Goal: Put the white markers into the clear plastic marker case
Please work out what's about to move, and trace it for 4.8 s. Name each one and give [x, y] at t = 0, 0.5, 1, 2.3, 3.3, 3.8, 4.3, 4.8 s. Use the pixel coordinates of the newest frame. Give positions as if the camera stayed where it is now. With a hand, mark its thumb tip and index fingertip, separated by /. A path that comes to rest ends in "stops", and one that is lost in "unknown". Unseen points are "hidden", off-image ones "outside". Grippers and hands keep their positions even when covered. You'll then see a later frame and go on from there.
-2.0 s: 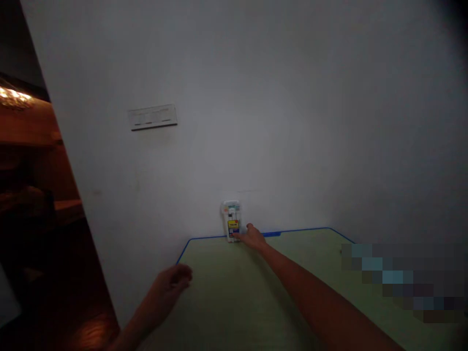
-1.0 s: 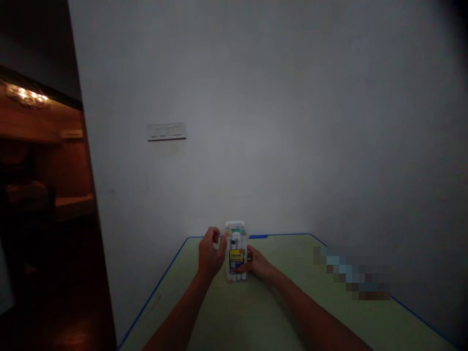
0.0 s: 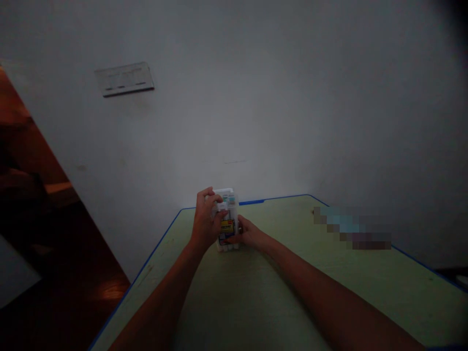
clear plastic marker case: [227, 220] [225, 221] [227, 226] [237, 222] [308, 224] [291, 200] [227, 196] [228, 201]
left hand: [222, 211]/[222, 203] [222, 211]/[211, 193] [204, 200]/[200, 198] unknown
right hand: [227, 242]/[228, 222] [227, 243]/[227, 223] [233, 248]/[226, 224] [251, 220]/[242, 204] [323, 226]/[304, 211] [303, 204]/[292, 205] [229, 206]/[230, 196] [235, 211]/[235, 200]

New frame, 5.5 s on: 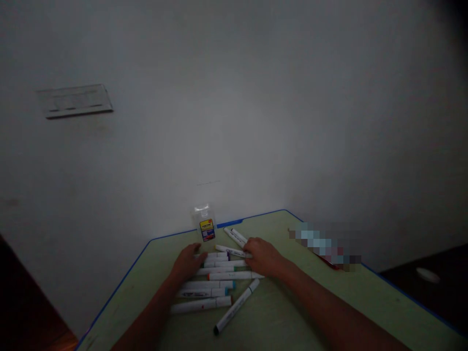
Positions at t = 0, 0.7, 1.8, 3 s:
clear plastic marker case: [206, 224] [206, 224] [206, 224] [158, 314]
white marker with purple cap: hidden hidden [186, 247] [30, 341]
left hand: [205, 253]/[200, 245] [202, 272]/[203, 269] [174, 252]/[176, 249] [12, 328]/[43, 307]
right hand: [249, 260]/[244, 256] [252, 267]/[247, 263] [237, 251]/[239, 245] outside/[153, 304]

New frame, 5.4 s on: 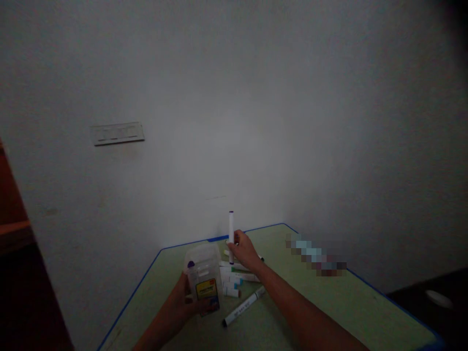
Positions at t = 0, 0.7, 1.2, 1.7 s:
clear plastic marker case: [205, 281] [210, 286] stops
white marker with purple cap: [231, 237] [230, 241] [201, 244] [196, 260]
left hand: [210, 301]/[205, 274] [216, 294]/[211, 272] [215, 299]/[209, 267] [199, 309]/[196, 270]
right hand: [231, 245]/[229, 242] [232, 240]/[230, 240] [203, 251]/[197, 224] [199, 267]/[207, 271]

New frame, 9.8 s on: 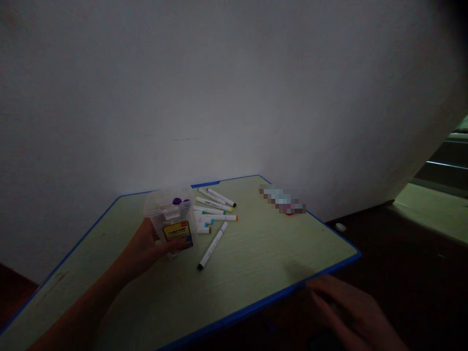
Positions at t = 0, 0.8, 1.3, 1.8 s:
left hand: [185, 240]/[180, 222] [190, 242]/[192, 225] unknown
right hand: [317, 298]/[302, 284] [231, 218]/[227, 211] [229, 220]/[223, 212] [236, 219]/[234, 219]

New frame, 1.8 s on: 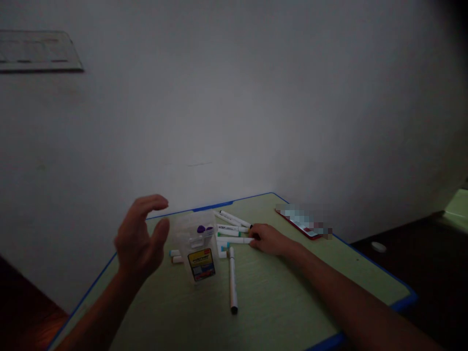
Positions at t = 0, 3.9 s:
white marker with orange cap: [237, 240] [246, 221]
left hand: [160, 219]/[163, 204] [118, 310]/[155, 260]
right hand: [253, 244]/[252, 243] [263, 208]/[264, 212]

